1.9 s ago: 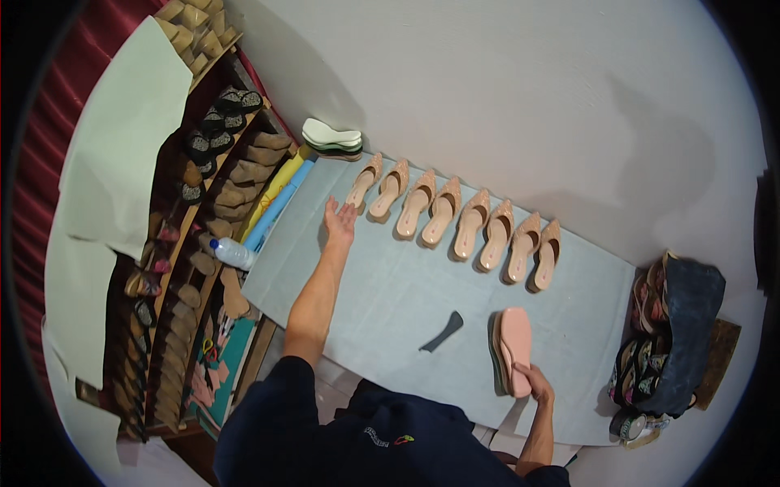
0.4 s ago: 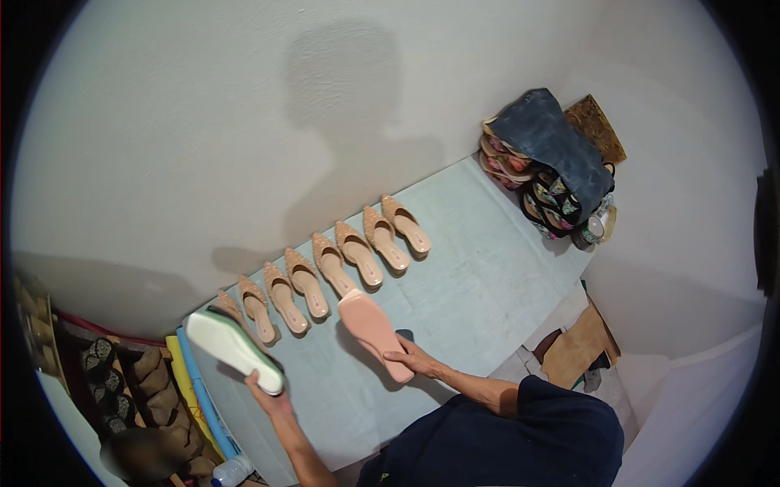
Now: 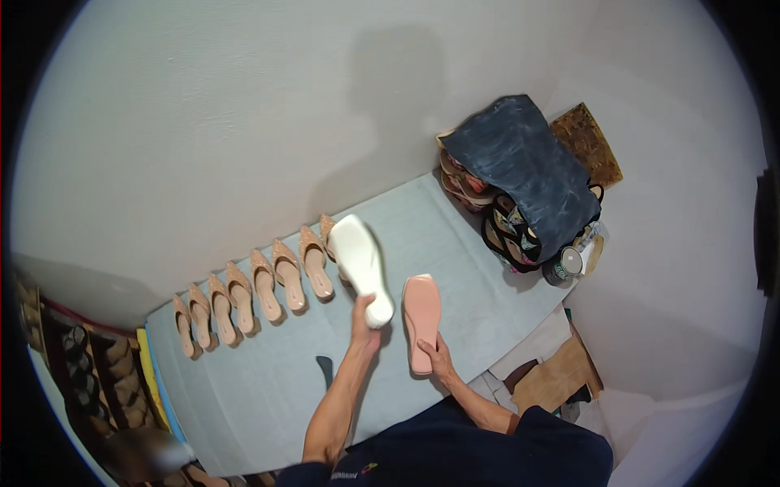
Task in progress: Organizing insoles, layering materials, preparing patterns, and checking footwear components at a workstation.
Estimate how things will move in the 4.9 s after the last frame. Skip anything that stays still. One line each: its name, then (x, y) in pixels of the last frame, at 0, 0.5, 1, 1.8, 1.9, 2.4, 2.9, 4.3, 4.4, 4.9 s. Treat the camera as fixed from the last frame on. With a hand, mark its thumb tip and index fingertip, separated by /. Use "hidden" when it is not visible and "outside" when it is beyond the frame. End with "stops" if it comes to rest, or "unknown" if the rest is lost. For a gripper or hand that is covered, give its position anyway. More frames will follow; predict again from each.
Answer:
white-topped stack of insoles: (362, 268) (440, 188) stops
pink-topped stack of insoles: (422, 323) (483, 319) (485, 309) (435, 252) (428, 257) (416, 207) stops
dark grey flat strip: (325, 369) (325, 369) (325, 369) (325, 369) (325, 369) (325, 369) (325, 369) (315, 483) (320, 477) (357, 430)
left hand: (369, 294)/(374, 288) (447, 204)/(445, 208) (446, 200)/(425, 189) (422, 283)/(409, 286) (423, 283)/(410, 287) (421, 222)/(414, 226) (409, 250)/(394, 249) (327, 486)/(316, 482) (331, 482)/(321, 478) (367, 439)/(354, 437)
right hand: (419, 339)/(422, 327) (479, 342)/(478, 332) (485, 333)/(483, 323) (443, 279)/(455, 250) (438, 280)/(449, 252) (422, 215)/(419, 226) (443, 278)/(443, 267) (414, 472)/(392, 469) (411, 430)/(391, 417) (411, 309)/(400, 280)

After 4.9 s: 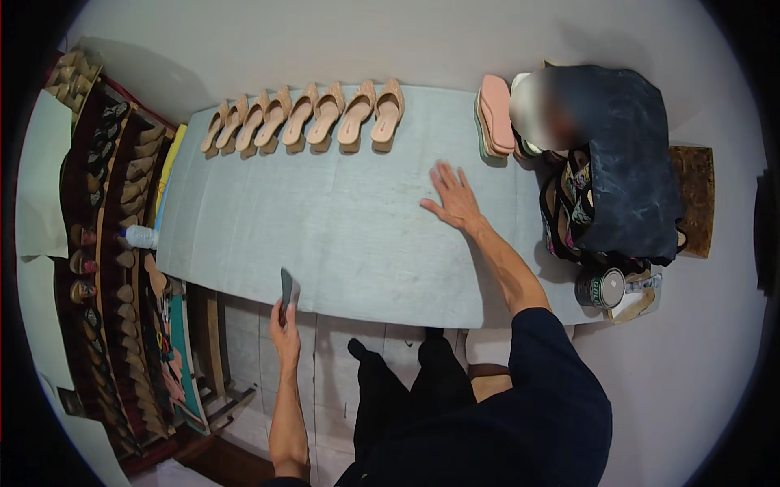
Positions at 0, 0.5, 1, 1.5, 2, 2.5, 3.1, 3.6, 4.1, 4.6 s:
dark grey flat strip: (286, 292) (331, 263) (340, 272) (347, 273) (312, 268) (307, 223) (360, 239) (365, 218) (312, 216) (301, 223)
beige pointed mule: (300, 118) (300, 118) (300, 118) (300, 118) (300, 118) (300, 118) (300, 118) (298, 118) (292, 197) (293, 200)
left hand: (289, 308)/(282, 300) (333, 281)/(323, 272) (342, 289)/(332, 281) (348, 288)/(338, 279) (319, 281)/(311, 273) (313, 239)/(311, 228) (309, 224)/(306, 211) (309, 149)/(286, 135) (308, 237)/(285, 216) (294, 225)/(304, 231)
right hand: (421, 213)/(430, 178) (432, 220)/(440, 189) (420, 324)/(407, 301) (412, 373)/(395, 352) (365, 364)/(363, 355) (345, 248)/(351, 246) (372, 227)/(361, 243) (371, 219)/(375, 218) (316, 217)/(322, 226) (302, 224)/(314, 230)

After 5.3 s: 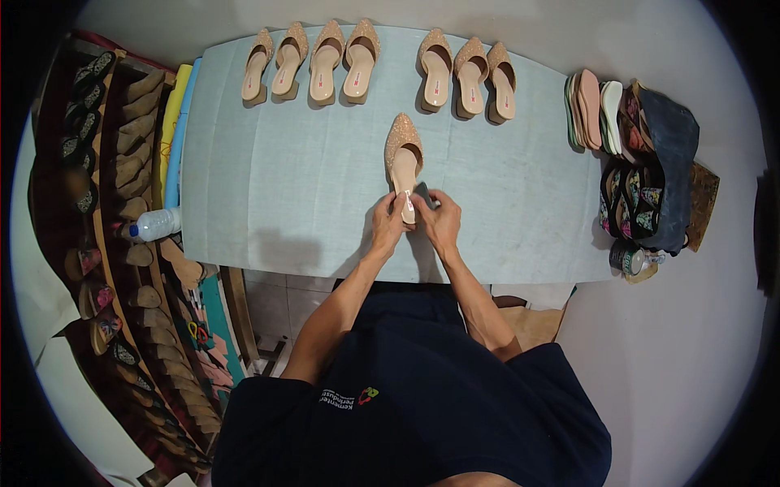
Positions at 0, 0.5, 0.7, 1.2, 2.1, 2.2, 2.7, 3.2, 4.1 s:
dark grey flat strip: (424, 197) (445, 184) (423, 193) (414, 187) (449, 202) (407, 208) hidden hidden (459, 181)
beige pointed mule: (403, 168) (401, 169) (405, 170) (407, 165) (396, 188) (391, 194) (387, 199) (385, 196) (369, 148)
left hand: (403, 195)/(405, 196) (394, 198)/(395, 197) (395, 198)/(396, 196) (368, 186)/(391, 198) (367, 197)/(396, 194) (367, 202)/(391, 205) (369, 206)/(386, 213) (367, 205)/(386, 211) (371, 178)/(358, 160)
right hand: (416, 196)/(427, 195) (444, 180)/(444, 178) (424, 196)/(425, 184) (401, 207)/(400, 195) (455, 198)/(459, 186) (412, 209)/(413, 200) (396, 169)/(398, 169) (407, 161)/(411, 163) (456, 173)/(458, 173)

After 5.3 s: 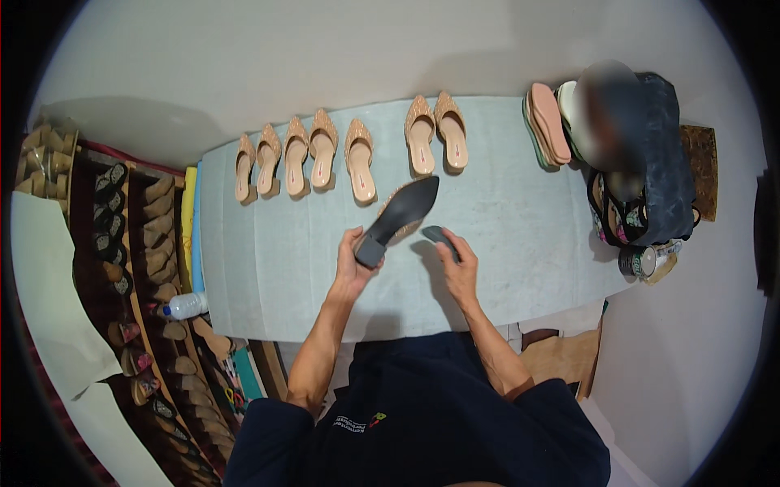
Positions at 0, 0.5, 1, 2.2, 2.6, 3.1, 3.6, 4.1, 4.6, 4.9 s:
dark grey flat strip: (441, 240) (392, 264) hidden (406, 260) (427, 275) (423, 278) (416, 270) (456, 258) (475, 215) (477, 158)
beige pointed mule: (399, 219) (399, 261) (397, 259) (402, 249) (404, 248) (403, 251) (404, 246) (394, 197) (383, 150) (389, 150)
left hand: (363, 228)/(375, 234) (368, 271)/(383, 275) (367, 270)/(384, 272) (407, 293)/(387, 268) (400, 276)/(398, 269) (398, 272)/(403, 275) (403, 270)/(400, 274) (397, 216)/(394, 225) (393, 167)/(383, 171) (443, 195)/(428, 177)
right hand: (437, 248)/(440, 236) (400, 265)/(401, 259) (425, 239)/(426, 236) (411, 265)/(411, 249) (416, 268)/(426, 258) (411, 272)/(420, 256) (410, 271)/(423, 250) (451, 259)/(456, 251) (470, 214)/(468, 218) (474, 160)/(471, 164)

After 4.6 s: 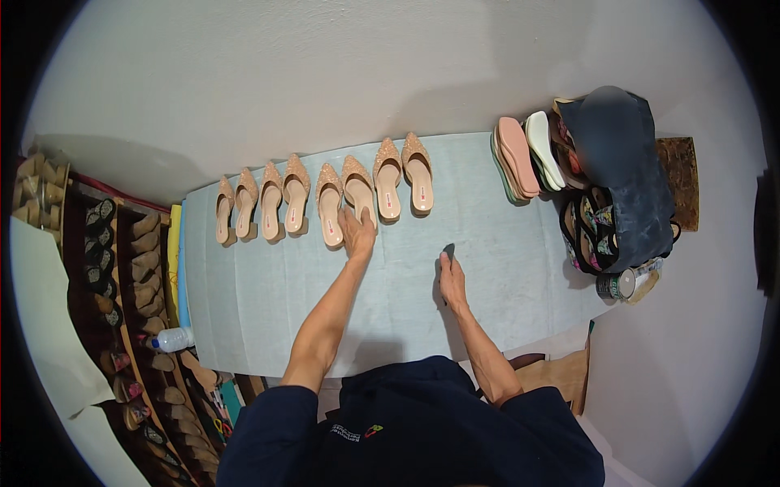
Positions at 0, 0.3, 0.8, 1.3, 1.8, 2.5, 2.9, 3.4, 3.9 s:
dark grey flat strip: (448, 254) (450, 199) (465, 242) (447, 285) (450, 253) (484, 214) (494, 224) (387, 251) (424, 233)
beige pointed mule: (330, 206) (330, 206) (330, 206) (330, 206) (330, 206) (330, 206) (330, 206) (334, 203) (378, 182)
beige pointed mule: (358, 194) (363, 195) (363, 195) (363, 195) (363, 195) (363, 195) (363, 195) (364, 194) (417, 173)
beige pointed mule: (388, 180) (388, 180) (388, 180) (388, 180) (388, 180) (434, 172) (447, 174) stops
beige pointed mule: (418, 174) (418, 174) (428, 194) (433, 240) (440, 209) (473, 172) stops
left hand: (368, 210)/(359, 213) (417, 236)/(403, 218) (439, 232)/(417, 214) (442, 290)/(424, 259) (415, 247)/(408, 239) (432, 207)/(426, 204) (427, 212)/(426, 216) (331, 241)/(333, 241) (377, 211)/(375, 211)
right hand: (443, 254)/(442, 257) (446, 201)/(445, 204) (467, 244)/(468, 239) (456, 277)/(452, 283) (436, 244)/(447, 246) (472, 205)/(481, 207) (485, 210)/(487, 220) (373, 222)/(380, 221) (420, 202)/(413, 202)

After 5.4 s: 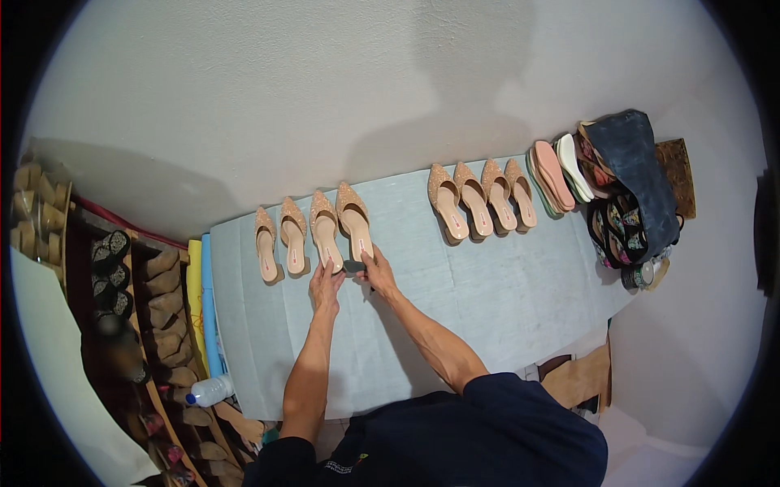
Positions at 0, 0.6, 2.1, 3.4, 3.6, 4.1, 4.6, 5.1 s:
dark grey flat strip: (355, 267) (409, 261) (412, 304) (400, 331) stops
beige pointed mule: (266, 246) (266, 246) (266, 246) (322, 240) (323, 241) (427, 289) (570, 266) (564, 252)
beige pointed mule: (294, 236) (294, 236) (358, 226) (353, 227) (353, 224) (467, 274) (584, 254) (576, 246)
beige pointed mule: (325, 231) (376, 221) (384, 219) stops
beige pointed mule: (355, 223) (411, 211) stops
left hand: (329, 261)/(325, 260) (382, 252)/(379, 248) (353, 253)/(349, 256) (330, 261)/(329, 261) (328, 264)/(328, 262) (421, 330)/(419, 319) (570, 291)/(559, 286) (562, 274)/(550, 273)
right hand: (364, 251)/(366, 242) (419, 241)/(422, 234) (414, 293)/(415, 295) (373, 263)/(371, 262) (364, 250)/(364, 245) (483, 313)/(477, 300) (588, 281)/(585, 274) (587, 272)/(579, 274)

